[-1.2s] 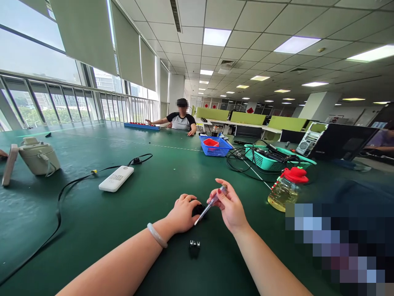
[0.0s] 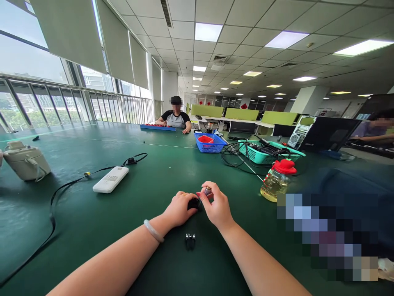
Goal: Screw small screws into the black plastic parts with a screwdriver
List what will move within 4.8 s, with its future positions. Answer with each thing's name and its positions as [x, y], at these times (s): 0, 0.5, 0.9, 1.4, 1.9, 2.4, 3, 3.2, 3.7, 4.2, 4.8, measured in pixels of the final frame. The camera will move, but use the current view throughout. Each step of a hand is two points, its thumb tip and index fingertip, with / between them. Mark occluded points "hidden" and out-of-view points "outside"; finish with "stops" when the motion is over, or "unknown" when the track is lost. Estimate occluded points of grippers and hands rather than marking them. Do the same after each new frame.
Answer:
slim silver screwdriver: [206, 194] [212, 194] [202, 196] [215, 194] [210, 192] [205, 198] [205, 196] [206, 193] [208, 190] [216, 190] [212, 192]
left hand: [195, 210]/[197, 201] [195, 210]/[197, 200] [194, 209]/[197, 202] [195, 210]/[199, 198] [195, 210]/[198, 198] [195, 211]/[197, 201] [196, 210]/[197, 202] [195, 211]/[199, 198] [195, 205]/[201, 194] [180, 197]/[186, 191] [186, 206]/[184, 207]
right hand: [200, 192]/[200, 188] [211, 183]/[215, 181] [197, 197]/[194, 190] [219, 180]/[222, 180] [210, 185]/[209, 180] [207, 196]/[203, 186] [203, 196]/[199, 189] [205, 192]/[203, 186] [207, 188]/[205, 184] [220, 181]/[221, 178] [214, 183]/[214, 180]

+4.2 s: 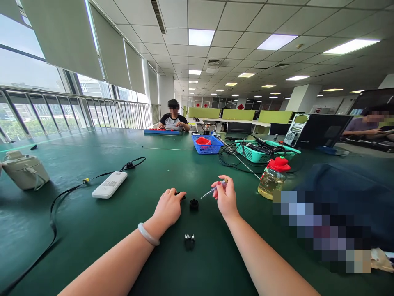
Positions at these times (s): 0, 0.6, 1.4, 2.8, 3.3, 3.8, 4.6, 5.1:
slim silver screwdriver: [213, 190] [209, 192] [213, 192] [213, 196] stops
black plastic plug housing: [194, 205] [194, 205] [197, 210] [97, 209] stops
black plug insert with metal prongs: [189, 242] [189, 242] hidden hidden [74, 199] [91, 206] [92, 203] hidden
left hand: [179, 199]/[185, 193] [185, 208]/[183, 208] [198, 217]/[199, 204] unknown

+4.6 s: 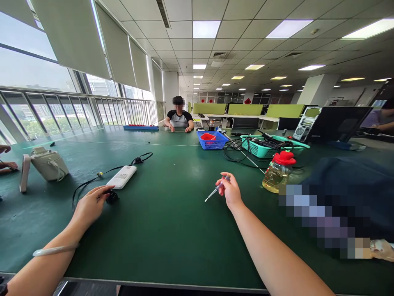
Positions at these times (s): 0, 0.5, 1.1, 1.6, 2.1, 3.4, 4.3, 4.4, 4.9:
left hand: [108, 192]/[113, 186] [105, 189]/[109, 189] [113, 183]/[108, 189] [118, 187]/[112, 195] [100, 203]/[100, 198] [118, 192]/[122, 185] [116, 194]/[119, 189] stops

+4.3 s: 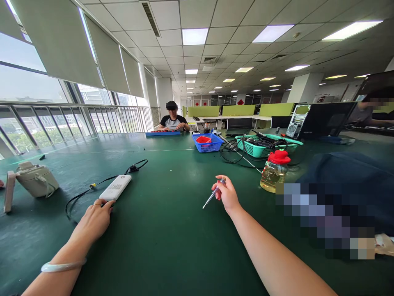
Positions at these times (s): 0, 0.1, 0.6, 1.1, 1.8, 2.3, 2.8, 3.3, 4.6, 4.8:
black plastic plug housing: [111, 209] [111, 209] [111, 208] [104, 210] [191, 199] [193, 200] [192, 199] [192, 199] [195, 205] [197, 209]
left hand: [110, 206]/[113, 201] [110, 206]/[113, 201] [111, 206]/[112, 201] [110, 206]/[105, 202] [191, 205]/[195, 192] [195, 207]/[196, 190] [195, 204]/[196, 196] [195, 204]/[197, 195] [197, 212]/[201, 201] [200, 219]/[204, 205]
right hand: [216, 180]/[217, 178] [216, 180]/[217, 178] [216, 180]/[216, 178] [216, 180]/[217, 178] [200, 189]/[199, 191] [212, 176]/[214, 189] [207, 182]/[209, 193] [210, 182]/[211, 191] [217, 174]/[217, 190] [218, 174]/[219, 192]

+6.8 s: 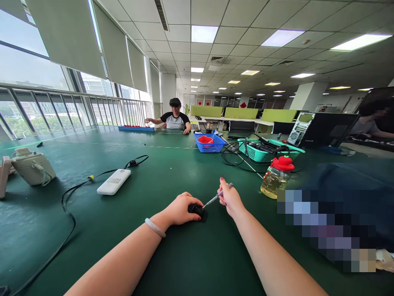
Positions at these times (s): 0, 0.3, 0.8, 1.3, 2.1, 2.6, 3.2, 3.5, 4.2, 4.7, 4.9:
slim silver screwdriver: [217, 196] [218, 194] [215, 191] [213, 190] stops
right hand: [219, 174]/[221, 188] [215, 179]/[225, 170] [216, 179]/[220, 175] [216, 179]/[218, 176] [216, 181]/[219, 176] [215, 183]/[216, 178] stops

